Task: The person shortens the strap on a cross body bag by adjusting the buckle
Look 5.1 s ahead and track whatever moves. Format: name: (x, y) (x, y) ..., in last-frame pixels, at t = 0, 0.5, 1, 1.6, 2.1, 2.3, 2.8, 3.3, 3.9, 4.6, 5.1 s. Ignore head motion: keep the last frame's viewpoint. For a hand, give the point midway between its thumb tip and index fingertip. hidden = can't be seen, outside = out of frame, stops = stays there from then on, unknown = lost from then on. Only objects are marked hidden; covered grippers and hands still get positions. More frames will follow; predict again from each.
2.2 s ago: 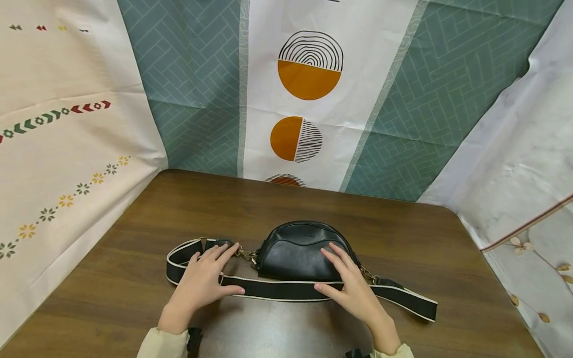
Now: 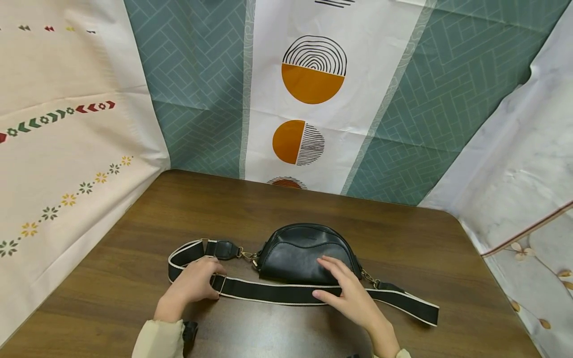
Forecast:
black bag strap with cream edges: (288, 294) (286, 294) (284, 297) (283, 298) (279, 295) (280, 296) (281, 293) (285, 279) (291, 282) (292, 285) (289, 286)
left hand: (217, 286) (223, 281) (233, 278) (246, 276) (258, 274) (263, 274) (272, 275) (281, 278) (284, 280) (286, 287) (290, 288)

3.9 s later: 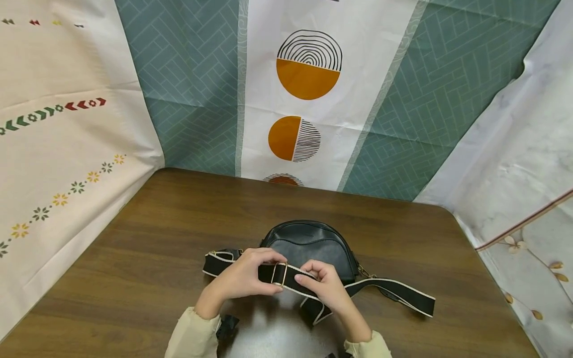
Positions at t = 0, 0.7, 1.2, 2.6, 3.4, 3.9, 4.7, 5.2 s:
left hand: (282, 277) (284, 283) (288, 285) (284, 283) (289, 286) (286, 284) (288, 288) (286, 289)

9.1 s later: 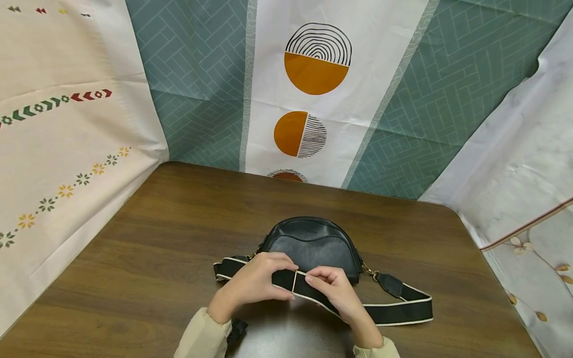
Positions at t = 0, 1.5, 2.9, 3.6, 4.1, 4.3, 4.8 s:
left hand: (294, 285) (297, 290) stops

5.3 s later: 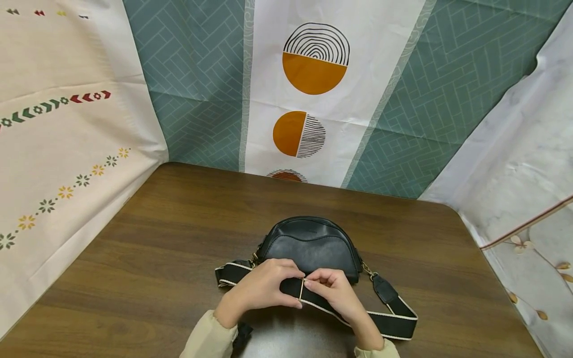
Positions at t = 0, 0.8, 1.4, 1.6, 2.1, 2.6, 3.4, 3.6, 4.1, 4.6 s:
black bag strap with cream edges: (302, 289) (303, 290) (305, 285) (304, 283) (304, 281) (303, 281) (294, 278) stops
left hand: (301, 294) (302, 294) (304, 288) (304, 286) (304, 282) (301, 283) (272, 276) (263, 276) (251, 278) (243, 279)

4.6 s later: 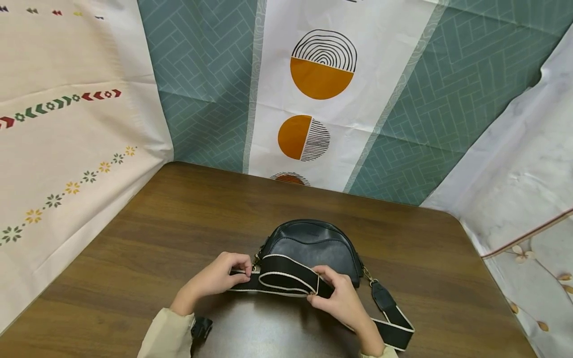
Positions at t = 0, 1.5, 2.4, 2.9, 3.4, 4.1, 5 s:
left hand: (246, 280) (250, 284) (277, 284) (262, 279) (243, 274) (221, 269) (221, 270)
right hand: (306, 287) (312, 287) (314, 289) (323, 292) (325, 292) (334, 293) (332, 291)

